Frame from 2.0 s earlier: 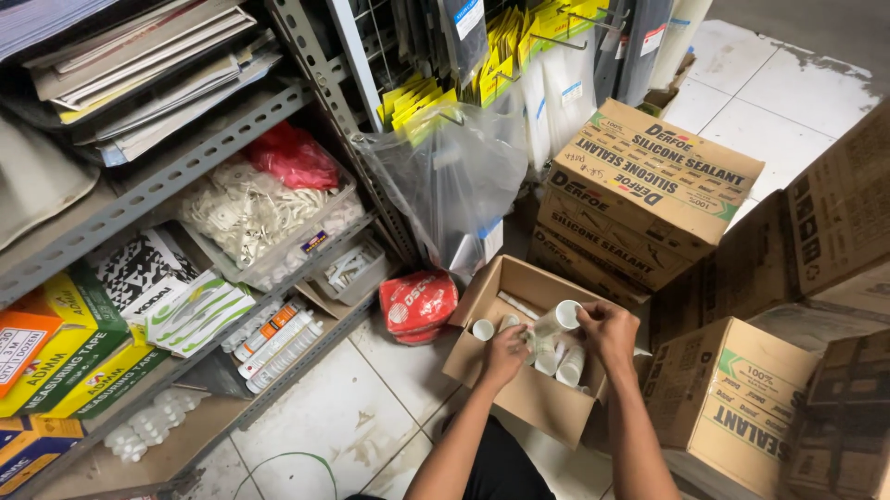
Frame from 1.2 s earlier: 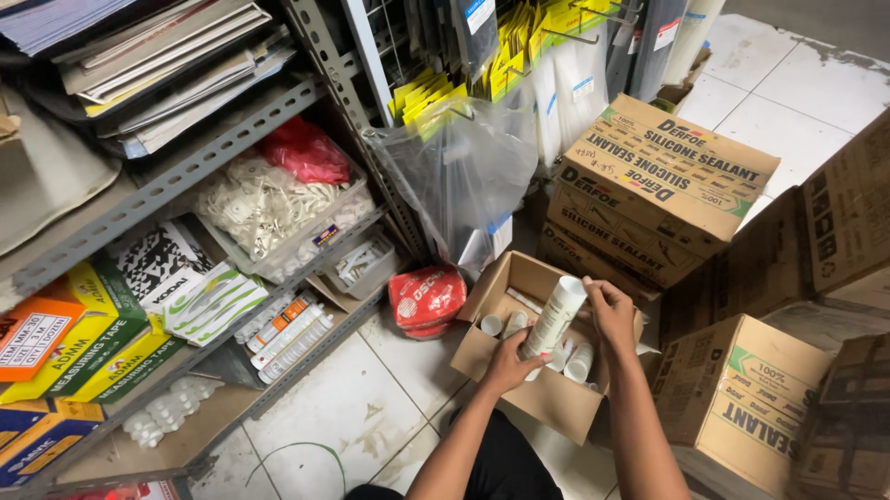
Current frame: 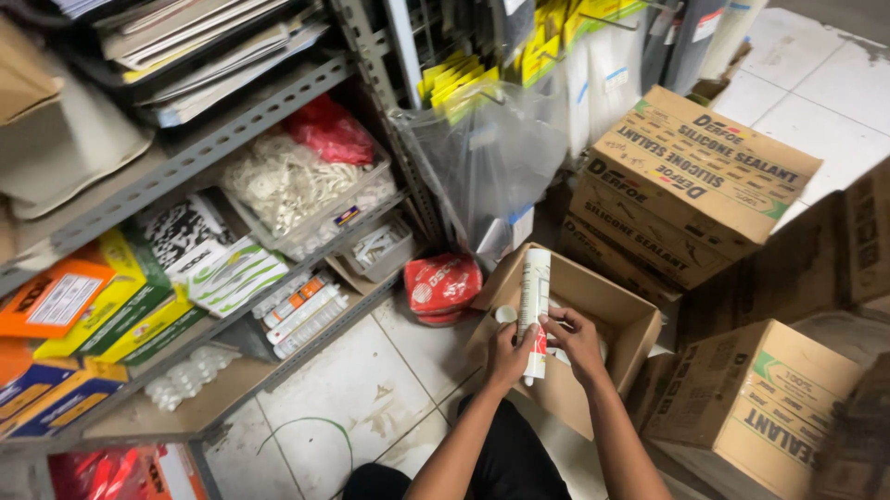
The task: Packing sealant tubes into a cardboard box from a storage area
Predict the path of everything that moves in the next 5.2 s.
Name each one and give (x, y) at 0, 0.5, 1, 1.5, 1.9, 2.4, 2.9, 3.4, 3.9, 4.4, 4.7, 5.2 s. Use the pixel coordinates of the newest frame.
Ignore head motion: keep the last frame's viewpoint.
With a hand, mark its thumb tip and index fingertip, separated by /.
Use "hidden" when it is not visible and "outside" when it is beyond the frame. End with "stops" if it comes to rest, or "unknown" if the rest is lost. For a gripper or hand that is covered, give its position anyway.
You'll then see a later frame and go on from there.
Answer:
white sealant tube: (534, 312) (459, 326) (370, 358) (276, 412) (221, 417) (205, 376) (206, 361) (212, 354) hidden hidden hidden hidden
left hand: (536, 327)/(531, 335) (463, 340)/(462, 349) (378, 375)/(381, 373) (290, 426)/(292, 421) (244, 424)/(236, 424) (210, 387)/(211, 388) (210, 372)/(209, 373) (224, 353)/(202, 353) (226, 346)/(215, 353) (205, 354)/(182, 366) (196, 360)/(171, 363) (205, 378)/(182, 377)
right hand: (538, 316)/(543, 312) (459, 329)/(465, 323) (374, 361)/(382, 352) (278, 417)/(285, 404) (228, 428)/(236, 409) (211, 391)/(211, 373) (215, 379)/(217, 357) (222, 373)/(224, 353) (240, 370)/(240, 353) (244, 367)/(242, 352) (246, 365)/(246, 352) (249, 366)/(249, 353)

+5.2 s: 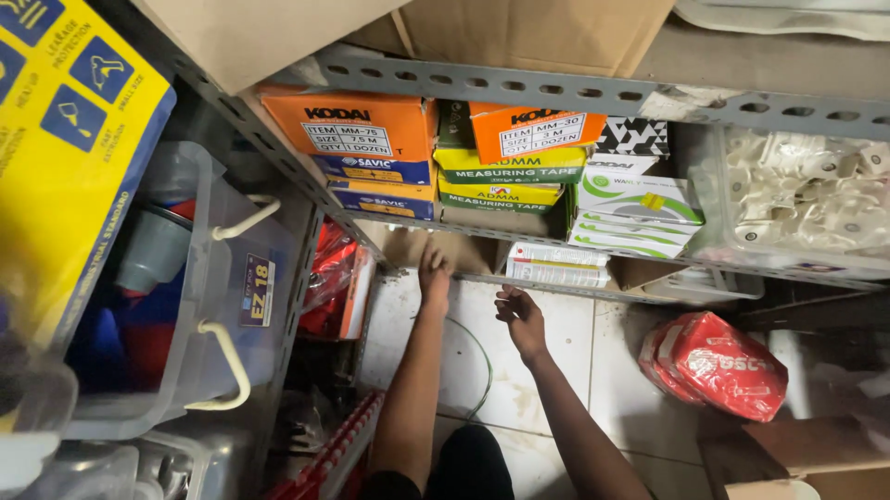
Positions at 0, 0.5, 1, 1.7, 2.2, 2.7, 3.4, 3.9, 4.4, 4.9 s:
left hand: (448, 260)/(433, 239) (486, 348)/(480, 334) (563, 409)/(561, 392) outside outside outside outside outside outside outside
right hand: (500, 303)/(506, 287) (522, 351)/(528, 333) (605, 419)/(611, 400) outside outside outside outside outside outside outside

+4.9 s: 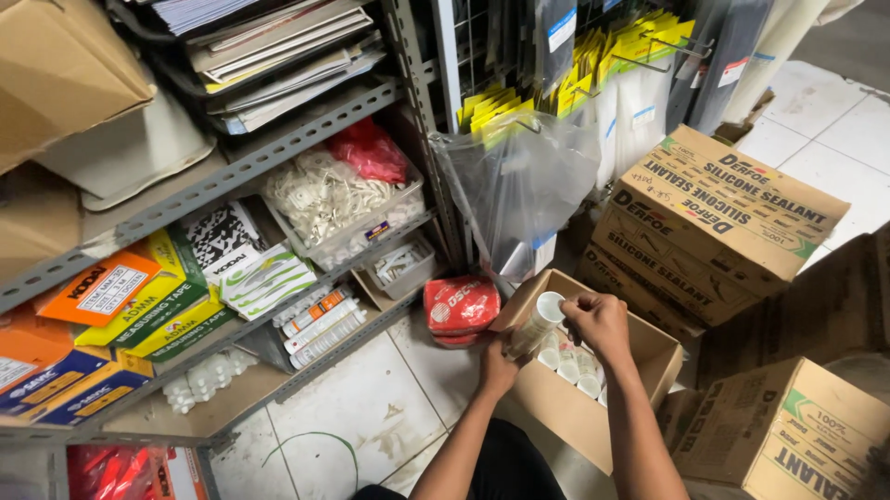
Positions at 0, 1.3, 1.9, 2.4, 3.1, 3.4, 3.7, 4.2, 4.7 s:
white sealant tube: (534, 329) (326, 376) (214, 426) (198, 395) (181, 394) (181, 390) (174, 388) hidden hidden
left hand: (531, 355)/(518, 329) (356, 411)/(349, 404) (244, 438)/(252, 440) (208, 395)/(211, 400) (175, 402)/(177, 408) (180, 399)/(180, 399) (177, 390)/(173, 388) (183, 382)/(169, 384) (205, 422)/(207, 413)
right hand: (569, 306)/(566, 315) (350, 402)/(346, 379) (265, 443)/(256, 433) (262, 424)/(257, 411) (271, 422)/(268, 412) (275, 421)/(270, 410) (276, 419)/(272, 409) (291, 418)/(283, 409) (294, 418)/(291, 410)

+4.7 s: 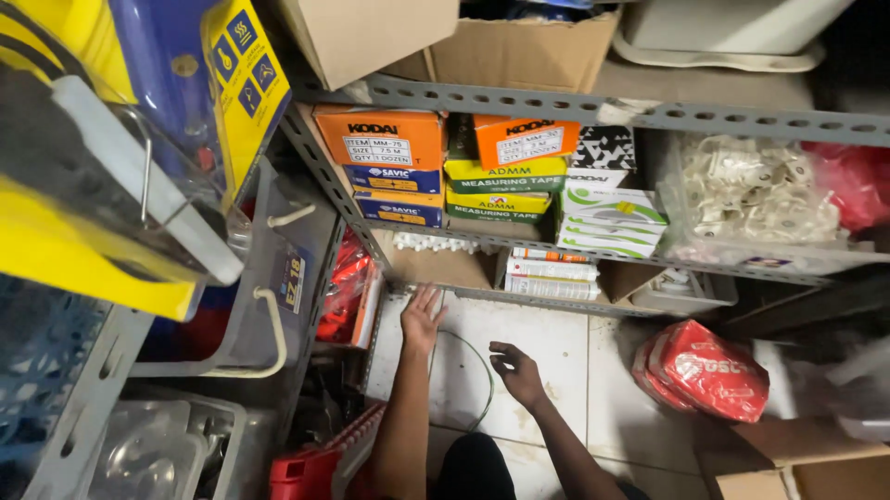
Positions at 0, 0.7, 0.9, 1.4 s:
left hand: (420, 290)/(422, 281) (513, 382)/(521, 371) (555, 389)/(564, 381) (657, 427)/(662, 421)
right hand: (490, 359)/(489, 347) (570, 400)/(569, 386) (614, 416)/(613, 401) (702, 467)/(704, 452)

